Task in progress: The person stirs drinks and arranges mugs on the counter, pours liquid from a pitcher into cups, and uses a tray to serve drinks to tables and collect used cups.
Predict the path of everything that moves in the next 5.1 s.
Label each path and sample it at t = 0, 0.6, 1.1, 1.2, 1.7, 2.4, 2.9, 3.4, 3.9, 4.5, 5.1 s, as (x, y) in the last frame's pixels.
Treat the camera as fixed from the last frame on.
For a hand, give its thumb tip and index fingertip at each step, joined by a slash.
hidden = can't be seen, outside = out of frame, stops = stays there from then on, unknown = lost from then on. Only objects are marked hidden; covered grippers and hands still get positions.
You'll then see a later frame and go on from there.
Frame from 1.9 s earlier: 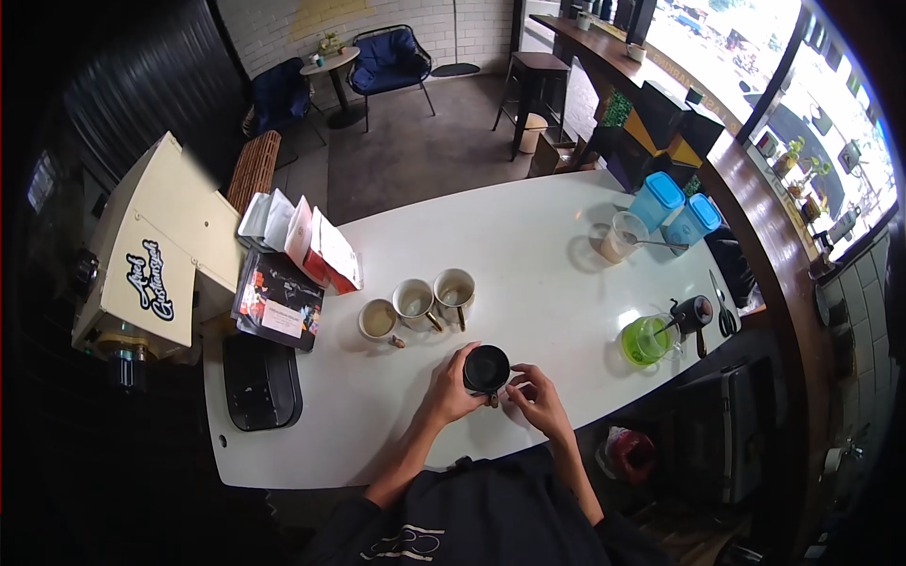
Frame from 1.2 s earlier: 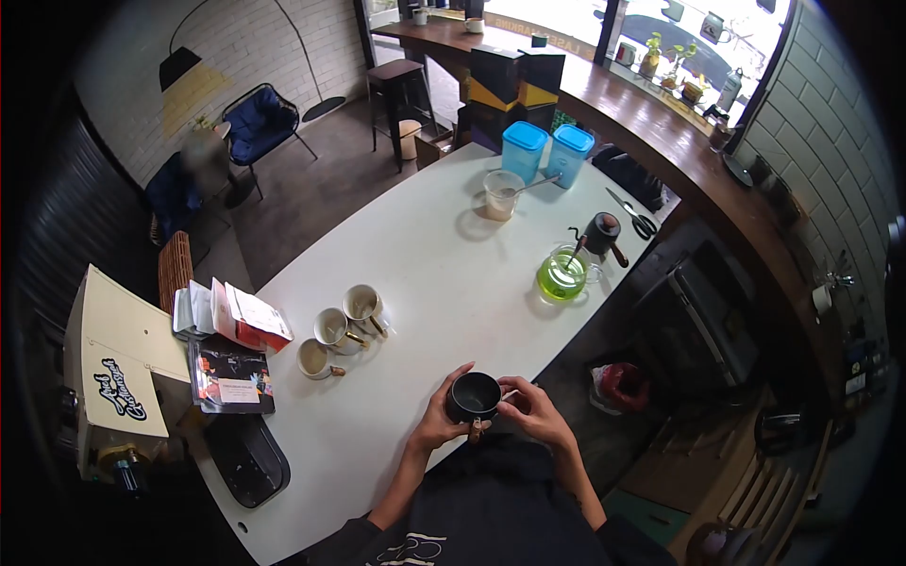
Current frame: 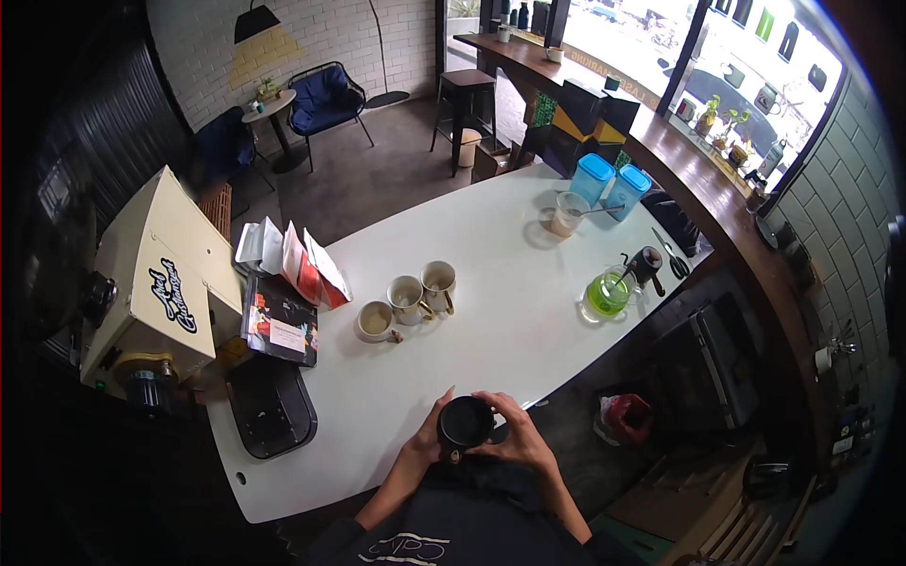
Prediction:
black mug with wooden handle: (466, 423) (528, 422) (667, 479) (687, 498) (718, 539) (740, 539) (734, 543) (739, 539) (743, 533) (743, 529) (742, 526)
translucent plastic pitcher: hidden hidden outside outside outside outside outside outside (710, 565) (712, 560) (719, 558)
left hand: (440, 389)/(482, 405) (520, 385)/(551, 408) (679, 448)/(682, 474) (701, 472)/(698, 493) (732, 522)/(722, 546) (752, 528)/(740, 542) (746, 534)/(734, 547) (750, 531)/(738, 543) (754, 525)/(742, 537) (754, 520)/(744, 533) (751, 518)/(743, 530)
right hand: (470, 448)/(476, 394) (554, 452)/(589, 412) (683, 515)/(688, 510) (699, 536)/(701, 532) outside outside outside outside outside outside outside

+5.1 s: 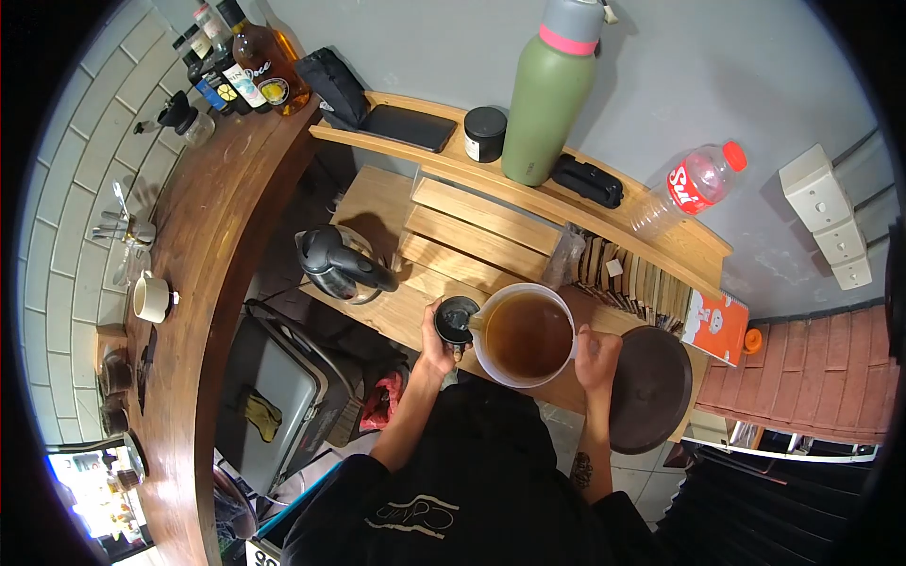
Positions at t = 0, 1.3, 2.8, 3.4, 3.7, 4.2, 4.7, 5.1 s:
black mug with wooden handle: (456, 320) (452, 321) (458, 321) (471, 328) (476, 341) (498, 389) (597, 433) (633, 421)
translucent plastic pitcher: (525, 335) (517, 333) (528, 335) (555, 338) (577, 344) stops
left hand: (435, 299)/(461, 306) (429, 300)/(455, 306) (438, 299)/(466, 307) (454, 300)/(485, 313) (461, 314)/(495, 326) (492, 376)/(525, 382) (601, 417)/(620, 425) (648, 401)/(656, 411)
right hand: (583, 326)/(582, 342) (574, 322)/(578, 343) (587, 325)/(587, 341) (615, 327)/(611, 344) (629, 335)/(624, 356) (651, 364)/(659, 356) (626, 467)/(650, 425) (648, 447)/(672, 411)

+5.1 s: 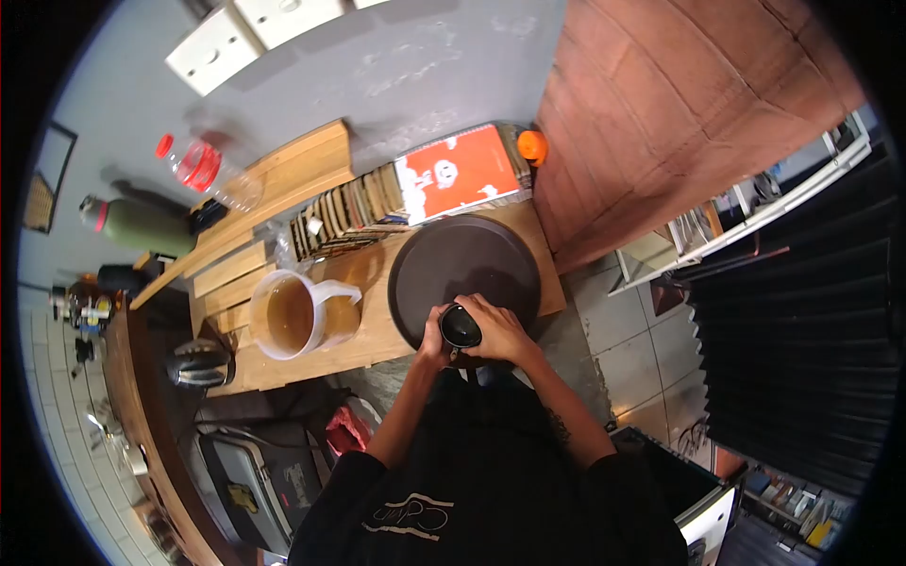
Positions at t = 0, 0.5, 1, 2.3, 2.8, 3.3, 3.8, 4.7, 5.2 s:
black mug with wooden handle: (460, 327) (457, 285) (459, 284) (688, 380) (766, 396) (795, 425) (787, 478) outside outside
round dark brown tray: (464, 287) (464, 287) (464, 291) (683, 388) (759, 400) (789, 426) (782, 477) (745, 565) outside
left hand: (439, 302)/(464, 303) (401, 285)/(402, 283) (406, 272)/(396, 258) (695, 341)/(688, 326) (784, 361)/(778, 352) (813, 398)/(809, 392) (805, 460)/(802, 456) (761, 561)/(759, 558) outside
right hand: (466, 349)/(460, 296) (453, 303)/(463, 260) (524, 311)/(546, 305) (691, 445)/(682, 444) (747, 455)/(738, 457) (770, 472)/(762, 473) (763, 510)/(759, 507) outside outside

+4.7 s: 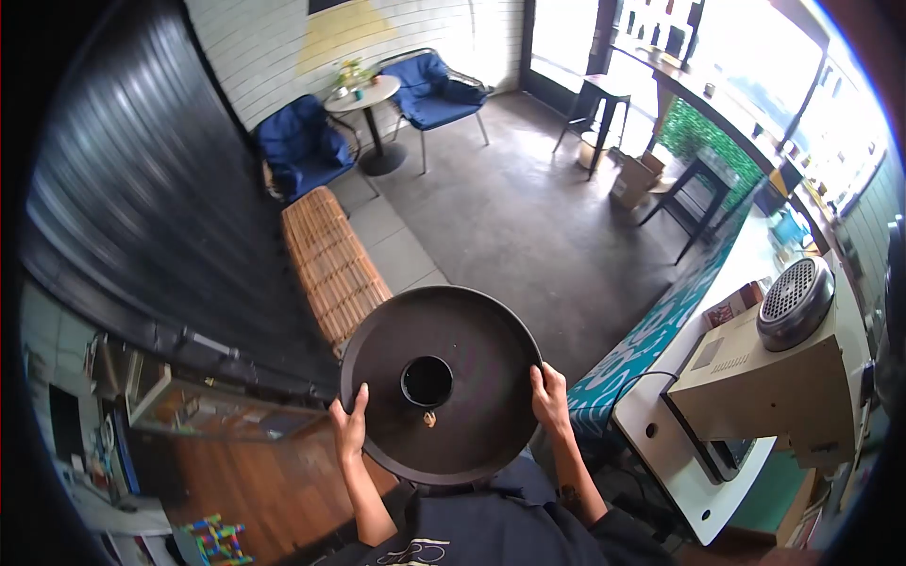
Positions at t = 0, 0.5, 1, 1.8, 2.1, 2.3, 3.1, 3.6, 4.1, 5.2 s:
black mug with wooden handle: (426, 382) (426, 232) (420, 153) (393, 96) (375, 86) (363, 82) (324, 106) (326, 95) (331, 92) (336, 74)
round dark brown tray: (442, 385) (436, 237) (428, 152) (398, 95) (380, 84) (369, 80) (332, 102) (332, 92) (336, 89) (339, 87)
small teal cup with white interior: (357, 95) (357, 95) (357, 95) (357, 95) (357, 95) (357, 95) (357, 95) (359, 90) (378, 81) (369, 71)
left hand: (363, 386)/(361, 385) (375, 230)/(372, 239) (374, 163)/(374, 174) (357, 108)/(357, 122) (345, 98)/(347, 112) (338, 93)/(337, 109) (307, 105)/(308, 121) (314, 92)/(316, 104) stops
right hand: (533, 365)/(535, 378) (512, 228)/(514, 241) (483, 134)/(485, 143) (432, 76)/(434, 83) (408, 67)/(408, 72) (393, 62)/(391, 67) (363, 93)/(367, 92) (355, 95)/(358, 93) (375, 87)/(379, 83) (340, 75)/(333, 71)

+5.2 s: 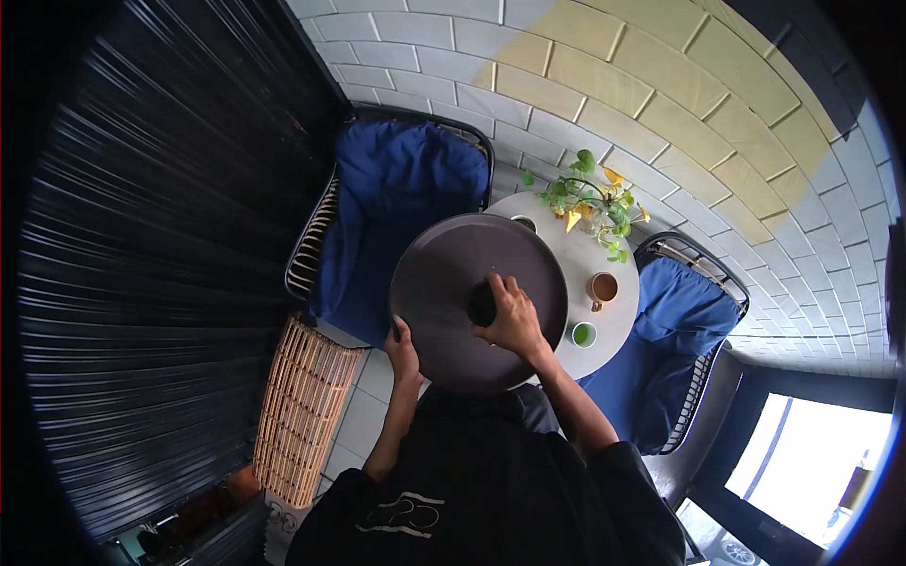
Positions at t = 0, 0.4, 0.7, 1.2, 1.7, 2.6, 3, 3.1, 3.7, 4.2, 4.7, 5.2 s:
black mug with wooden handle: (484, 304) (542, 309) (527, 321) stops
round dark brown tray: (478, 303) (396, 310) (382, 317) (406, 311) (446, 300) (538, 382) (566, 465) (568, 486) outside outside outside outside
small teal cup with white interior: (582, 334) (582, 334) (582, 334) (582, 334) (583, 333) (561, 406) (580, 505) (582, 530) outside outside outside outside
left hand: (394, 316)/(396, 311) (327, 341)/(336, 340) (318, 360)/(329, 359) (335, 355)/(347, 349) (360, 326)/(371, 323) (462, 345)/(467, 342) (528, 410)/(529, 413) (541, 434)/(539, 436) outside outside outside (668, 562)/(661, 553)
right hand: (481, 328)/(493, 278) (531, 328)/(549, 288) (517, 335)/(533, 303) (523, 323)/(546, 301) (568, 341)/(589, 324) (543, 407)/(578, 388) (557, 486)/(592, 486) (559, 507)/(591, 509) outside outside outside outside

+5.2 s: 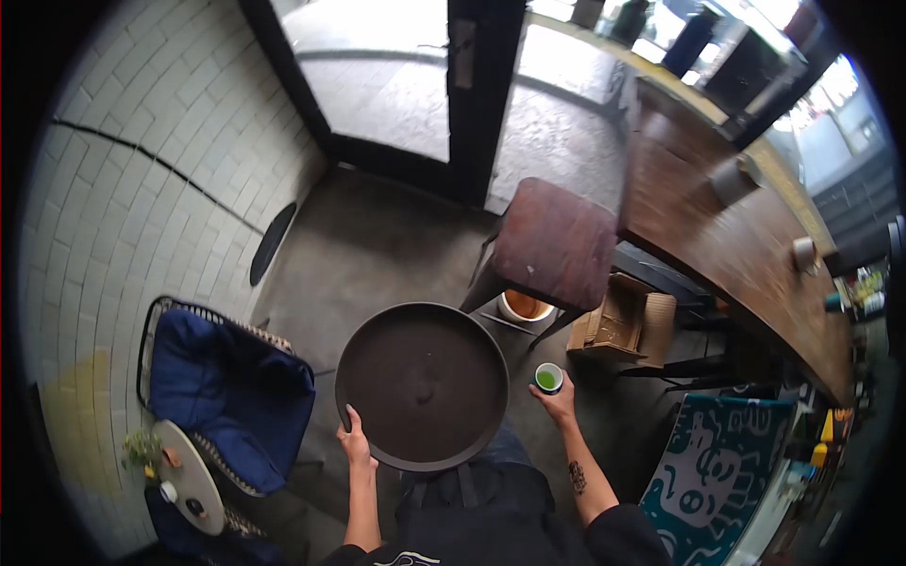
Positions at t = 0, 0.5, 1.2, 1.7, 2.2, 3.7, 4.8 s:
round dark brown tray: (422, 386) (462, 412) (469, 422) (464, 417) (498, 414) outside outside
small teal cup with white interior: (548, 378) (521, 317) (528, 311) (534, 307) (511, 426) outside outside
left hand: (350, 406)/(357, 403) (407, 425)/(417, 433) (419, 438)/(425, 442) (412, 427)/(419, 433) (427, 398)/(439, 405) outside outside
right hand: (531, 385)/(546, 372) (510, 314)/(520, 310) (528, 299)/(548, 295) (522, 311)/(534, 298) (494, 435)/(520, 406) outside outside

